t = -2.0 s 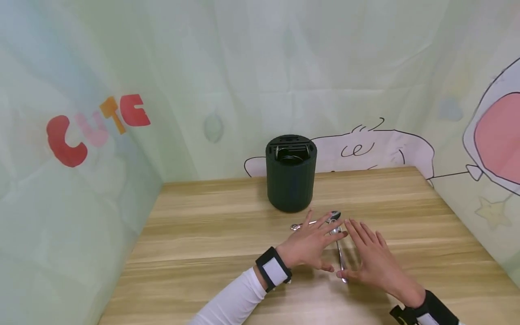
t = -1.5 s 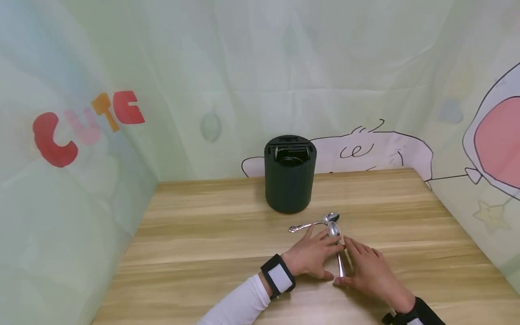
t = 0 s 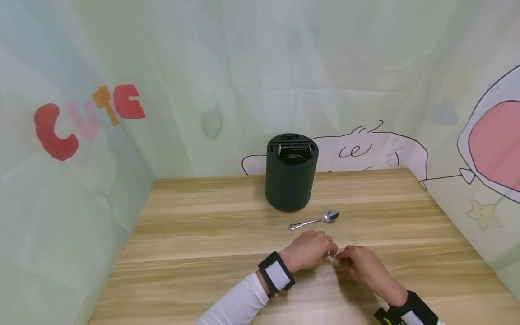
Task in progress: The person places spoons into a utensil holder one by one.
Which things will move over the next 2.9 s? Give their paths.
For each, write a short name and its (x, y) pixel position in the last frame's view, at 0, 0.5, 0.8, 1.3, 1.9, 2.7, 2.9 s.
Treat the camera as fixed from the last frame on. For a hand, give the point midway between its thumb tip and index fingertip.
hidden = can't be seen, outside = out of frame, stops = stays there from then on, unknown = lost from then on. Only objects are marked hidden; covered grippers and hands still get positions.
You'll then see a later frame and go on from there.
plain steel spoon: (333, 259) (326, 232) (324, 217) (315, 216) (315, 213) (325, 187) (325, 173)
left hand: (319, 252) (321, 218) (299, 194) (309, 218) (307, 216) (309, 193) (309, 179)
right hand: (329, 259) (325, 242) (321, 229) (308, 230) (310, 217) (312, 185) (311, 171)

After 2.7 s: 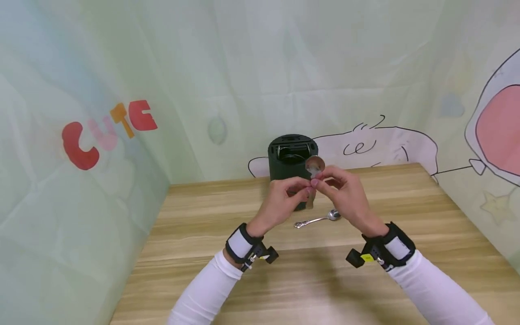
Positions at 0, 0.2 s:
plain steel spoon: (313, 182) (311, 169)
left hand: (302, 189) (300, 176)
right hand: (304, 182) (302, 169)

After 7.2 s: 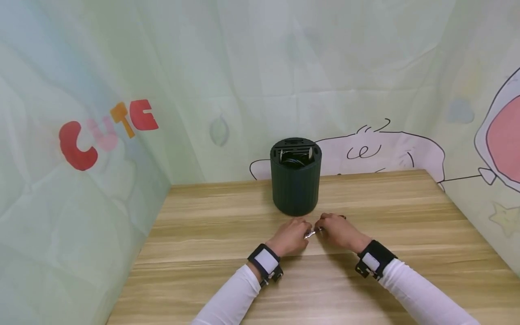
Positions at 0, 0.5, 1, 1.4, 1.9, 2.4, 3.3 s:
steel spoon with ornate handle: (317, 231) (315, 239) (316, 226) (317, 203) (312, 208) (310, 197) (308, 137)
left hand: (297, 236) (298, 241) (298, 230) (299, 220) (301, 222) (299, 200) (297, 142)
right hand: (309, 230) (311, 234) (303, 215) (320, 182) (302, 199) (301, 190) (299, 133)

